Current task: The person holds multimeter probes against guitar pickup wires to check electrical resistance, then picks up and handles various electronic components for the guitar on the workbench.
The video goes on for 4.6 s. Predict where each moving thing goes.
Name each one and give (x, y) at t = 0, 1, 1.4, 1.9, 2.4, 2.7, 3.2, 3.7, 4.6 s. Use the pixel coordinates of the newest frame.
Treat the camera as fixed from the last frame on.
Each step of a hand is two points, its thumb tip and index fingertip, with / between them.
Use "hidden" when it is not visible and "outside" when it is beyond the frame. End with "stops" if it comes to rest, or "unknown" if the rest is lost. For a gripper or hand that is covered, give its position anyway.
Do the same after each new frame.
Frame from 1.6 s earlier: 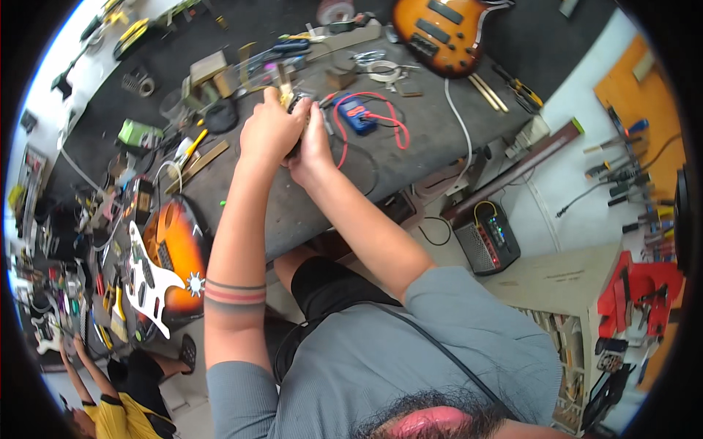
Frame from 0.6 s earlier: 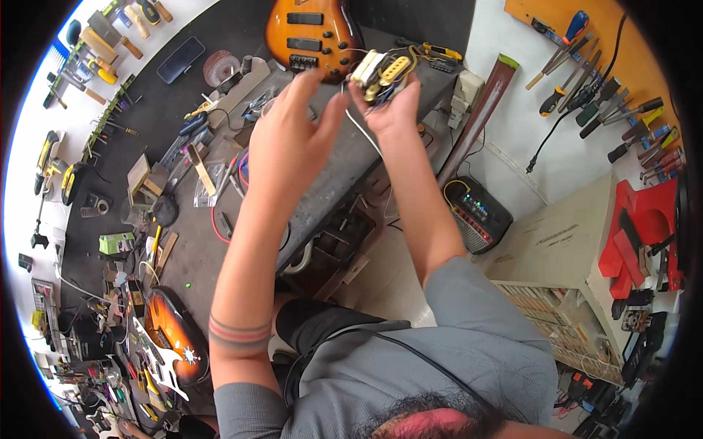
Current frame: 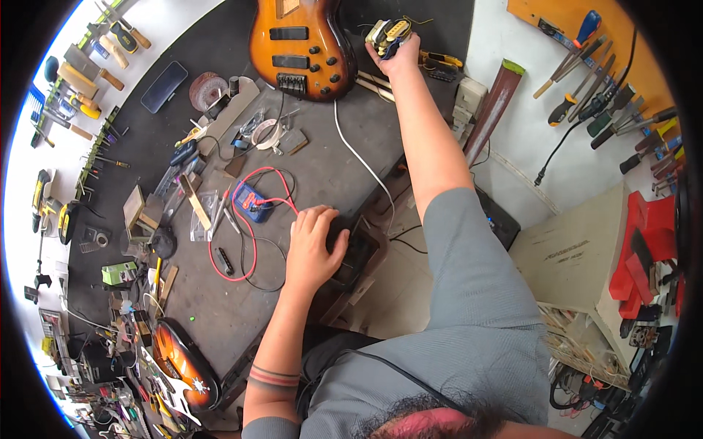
bundle of cream and black pickups: (389, 36) (361, 43) (371, 55) (371, 55) (371, 55) (371, 55) (371, 55) (371, 55) hidden
black single-coil pickup: hidden hidden hidden hidden hidden hidden hidden (445, 71) (235, 376)
blue pickup with red wire: hidden hidden hidden hidden hidden hidden hidden (427, 77) (222, 382)
blue pickup with yellow wire: (439, 74) (439, 74) (439, 74) (439, 74) (420, 70) (419, 76) (415, 80) (397, 89) (231, 377)
left hand: (343, 232)/(334, 213) (343, 237)/(336, 218) (343, 236)/(336, 218) (343, 236)/(337, 219) (342, 234)/(336, 220) (343, 234)/(337, 220) (341, 230)/(334, 218) (339, 227)/(332, 218) (233, 393)/(222, 377)
right hand: (409, 31)/(386, 21) (366, 43)/(366, 44) (427, 37)/(428, 30) (444, 51)/(448, 45) (435, 67)/(438, 54) (434, 76)/(434, 56) (437, 82)/(439, 65) (440, 58)/(424, 62) (221, 363)/(205, 362)

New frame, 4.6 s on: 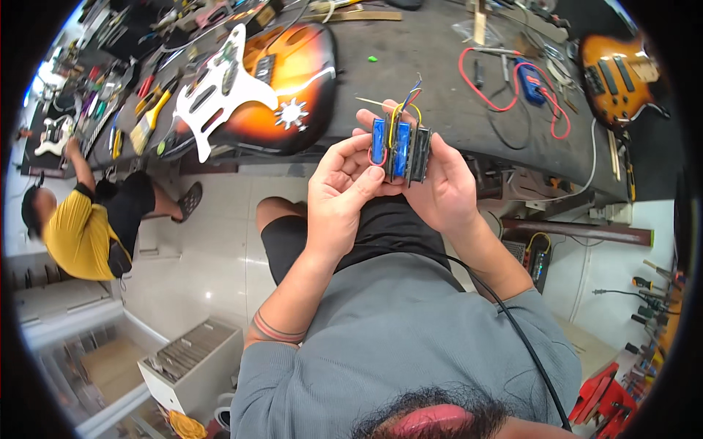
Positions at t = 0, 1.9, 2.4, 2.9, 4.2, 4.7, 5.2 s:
black single-coil pickup: (420, 155) (290, 159) (237, 93) (242, 82) (241, 91) (250, 92) (280, 86)
blue pickup with red wire: (379, 142) (254, 169) (209, 107) (208, 104) (215, 108) (225, 109) (248, 98)
blue pickup with yellow wire: (401, 149) (288, 159) (250, 102) (248, 106) (253, 103) (258, 106) (282, 99)
left hand: (380, 167)/(376, 136) (259, 191)/(249, 165) (212, 115)/(208, 103) (202, 113)/(205, 99) (229, 115)/(205, 105) (236, 121)/(217, 106) (260, 111)/(242, 93)
right hand: (440, 129)/(388, 102) (290, 168)/(294, 159) (242, 89)/(238, 95) (250, 75)/(239, 83) (239, 94)/(242, 89) (242, 99)/(248, 87) (276, 89)/(278, 77)

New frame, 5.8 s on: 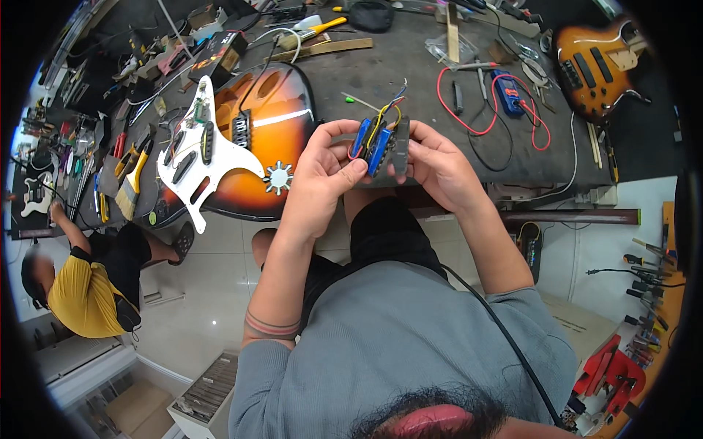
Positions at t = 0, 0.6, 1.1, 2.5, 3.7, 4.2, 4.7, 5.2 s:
black single-coil pickup: (401, 146) (421, 123) (418, 127) (400, 139) stops
blue pickup with red wire: (361, 139) (395, 150) (405, 155) (391, 168) stops
blue pickup with yellow wire: (380, 150) (406, 148) (416, 149) (400, 154) (393, 153) stops
gray multimeter probe with red lead: (475, 66) (475, 66) (475, 66) (475, 66) (475, 66) (475, 66) (478, 81) (422, 78)
gray multimeter probe with black lead: (482, 83) (482, 83) (482, 83) (482, 83) (482, 83) (489, 80) (495, 78) (476, 99)
left hand: (370, 160)/(360, 127) (375, 153)/(397, 138) (382, 152)/(399, 140) (379, 177)/(384, 162) (370, 180)/(377, 155) (403, 103)/(414, 89) (471, 64)/(470, 59) (427, 93)/(435, 76)
right hand: (411, 141)/(390, 130) (424, 122)/(417, 104) (431, 126)/(428, 117) (420, 145)/(419, 139) (435, 144)/(432, 135) (473, 66)/(477, 57) (494, 78)/(495, 67) (480, 112)/(477, 104)

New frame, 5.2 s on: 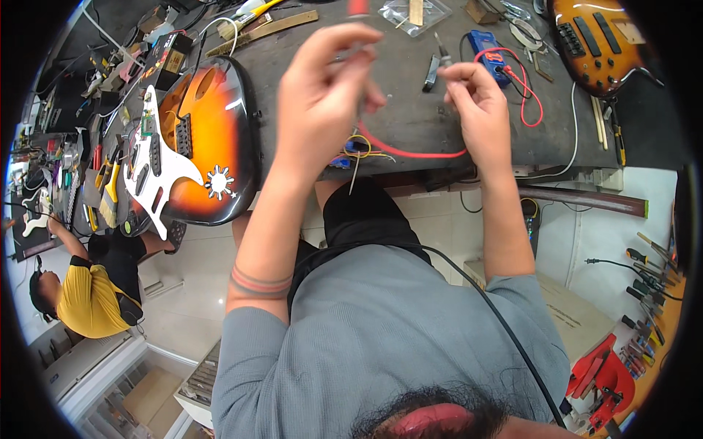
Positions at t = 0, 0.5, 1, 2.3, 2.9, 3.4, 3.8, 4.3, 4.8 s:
gray multimeter probe with red lead: (358, 49) (288, 169) (439, 232) (239, 136) (263, 124) (286, 120) stops
gray multimeter probe with black lead: (445, 66) (409, 144) (485, 45) (429, 57) (426, 108) (421, 131) (420, 135) (414, 143) (409, 149)
blue multimeter: (489, 57) (489, 57) (480, 41) (341, 38) stops
left hand: (362, 67)/(373, 44) (312, 156)/(301, 132) (420, 212)/(400, 191) (247, 131)/(264, 136) (300, 121)/(301, 119) (325, 126)/(327, 124) (327, 122)/(327, 121) stops
right hand: (449, 81)/(444, 72) (416, 140)/(400, 121) (477, 50)/(502, 29) (452, 64)/(451, 51) (407, 126)/(404, 113) (387, 139)/(390, 126) (382, 143)/(388, 127) (375, 147)/(381, 133) (374, 148)/(378, 135)

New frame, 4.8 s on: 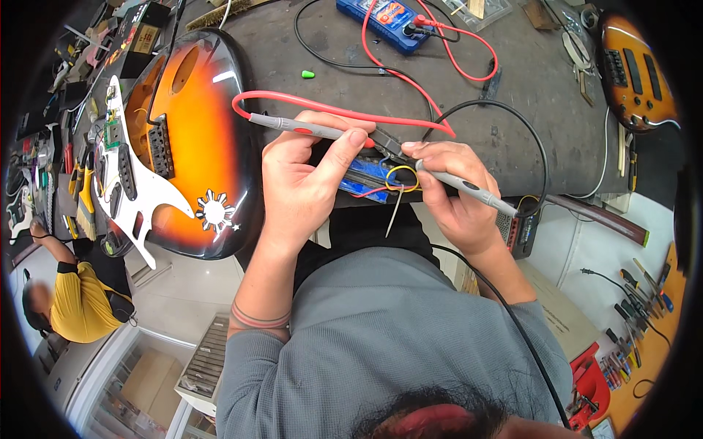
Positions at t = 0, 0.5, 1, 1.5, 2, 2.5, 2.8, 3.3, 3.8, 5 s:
black single-coil pickup: (387, 144) (387, 144) (387, 144) (387, 144) (387, 144) (387, 144) (387, 144) (387, 144) (379, 142) (399, 115)
gray multimeter probe with red lead: (308, 128) (310, 126) (311, 134) (311, 132) (311, 135) (307, 129) (307, 131) (329, 173) (370, 164) (351, 165)
gray multimeter probe with black lead: (466, 188) (465, 185) (458, 199) (457, 197) (455, 199) (457, 196) (457, 200) (489, 184) (422, 143) (438, 107)
left hand: (361, 132)/(362, 125) (361, 130)/(361, 119) (358, 137)/(358, 134) (359, 135)/(358, 131) (358, 137)/(358, 130) (359, 133)/(356, 129) (361, 134)/(357, 132) (352, 196)/(323, 184) (382, 187)/(354, 169) (375, 172)/(340, 160)
right hand: (415, 171)/(427, 159) (414, 170)/(427, 156) (412, 177)/(421, 166) (412, 177)/(422, 167) (410, 180)/(419, 169) (412, 178)/(420, 166) (412, 179)/(420, 167) (442, 169)/(439, 163) (425, 162)/(415, 132) (420, 125)/(424, 119)

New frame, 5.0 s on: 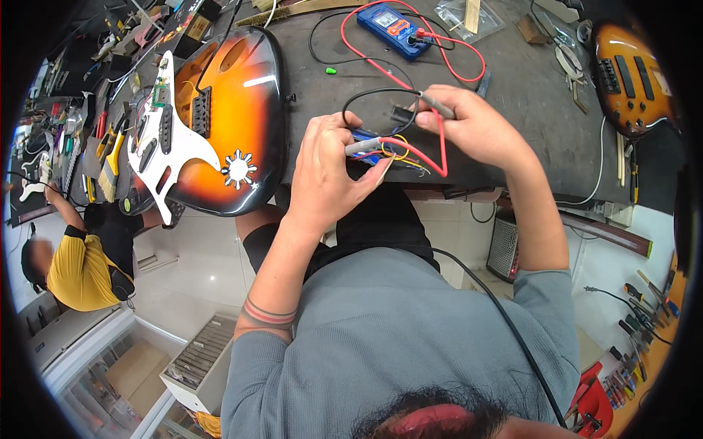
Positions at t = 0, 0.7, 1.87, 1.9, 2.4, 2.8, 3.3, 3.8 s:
black single-coil pickup: (404, 114) (413, 107) (422, 119) stops
blue pickup with red wire: (368, 157) (374, 141) (401, 142) (402, 142) (407, 138) (383, 145) (378, 141) (370, 139)
blue pickup with yellow wire: (371, 139) (385, 132) (414, 163) (415, 162) (435, 155) (430, 136) (424, 140) (415, 150)
gray multimeter probe with red lead: (360, 147) (372, 93) (356, 116) (355, 113) (404, 91) (407, 117) (370, 123) (358, 193)
gray multimeter probe with black lead: (436, 105) (437, 103) (427, 156) (430, 154) (465, 142) (464, 132) (444, 155) (423, 178)
left hand: (381, 159)/(350, 138) (397, 140)/(356, 116) (397, 143)/(372, 137) (397, 143)/(372, 137) (388, 142)/(385, 121) (365, 141)/(373, 132) (357, 142)/(360, 123) (343, 179)/(334, 170)
right hand: (420, 118)/(425, 117) (432, 109)/(437, 99) (409, 162)/(414, 166) (409, 159)/(411, 165) (439, 149)/(435, 153) (442, 146)/(449, 133) (439, 160)/(436, 136) (443, 175)/(429, 149)

